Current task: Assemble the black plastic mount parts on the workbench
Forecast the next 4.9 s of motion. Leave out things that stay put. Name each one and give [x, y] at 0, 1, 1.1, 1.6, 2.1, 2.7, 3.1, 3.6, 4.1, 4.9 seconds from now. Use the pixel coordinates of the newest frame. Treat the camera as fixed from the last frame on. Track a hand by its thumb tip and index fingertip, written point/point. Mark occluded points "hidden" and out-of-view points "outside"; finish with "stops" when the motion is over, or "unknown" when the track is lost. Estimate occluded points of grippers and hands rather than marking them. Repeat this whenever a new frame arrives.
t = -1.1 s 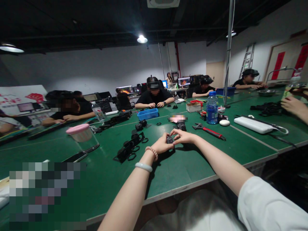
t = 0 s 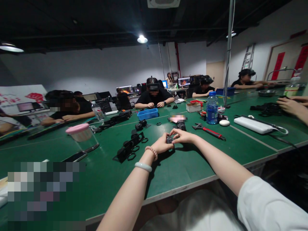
right hand: [173, 144]/[170, 137] [172, 140]/[171, 139] [172, 140]/[171, 139] [172, 139]/[172, 140] [174, 145]/[170, 137] [174, 145]/[171, 137] [173, 143]/[171, 138] [172, 140]/[171, 139] [171, 140]/[171, 141] [171, 136]/[171, 135]

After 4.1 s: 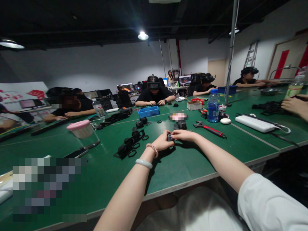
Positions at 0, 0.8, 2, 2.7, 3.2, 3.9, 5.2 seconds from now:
black plastic mount assembly: [170, 137] [170, 136] [167, 134] [165, 134] [161, 134] [159, 136] [155, 136]
red-handled adjustable wrench: [210, 129] [210, 129] [210, 129] [210, 129] [207, 130] [184, 126] [174, 132]
left hand: [174, 144]/[172, 135] [175, 140]/[172, 129] [171, 139]/[169, 127] [167, 138]/[166, 127] [165, 132]/[163, 128] [156, 126]/[164, 129] [151, 127]/[160, 127]
right hand: [172, 137]/[172, 138] [171, 133]/[171, 133] [169, 131]/[168, 132] [199, 124]/[201, 120] [204, 125]/[205, 126] [178, 129]/[181, 129] [173, 137]/[176, 138]

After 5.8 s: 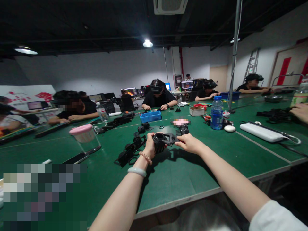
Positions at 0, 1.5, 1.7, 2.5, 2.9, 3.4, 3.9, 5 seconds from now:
black plastic mount assembly: [159, 142] hidden [158, 141] [173, 148] stops
red-handled adjustable wrench: [179, 141] [178, 140] [179, 141] [210, 136] [213, 138] [214, 143] stops
right hand: [177, 145]/[180, 146] [177, 145]/[178, 142] [178, 145]/[179, 142] [207, 135]/[208, 135] [210, 133]/[210, 133] [178, 147]/[175, 141] [176, 149]/[174, 146] [177, 150]/[175, 146]

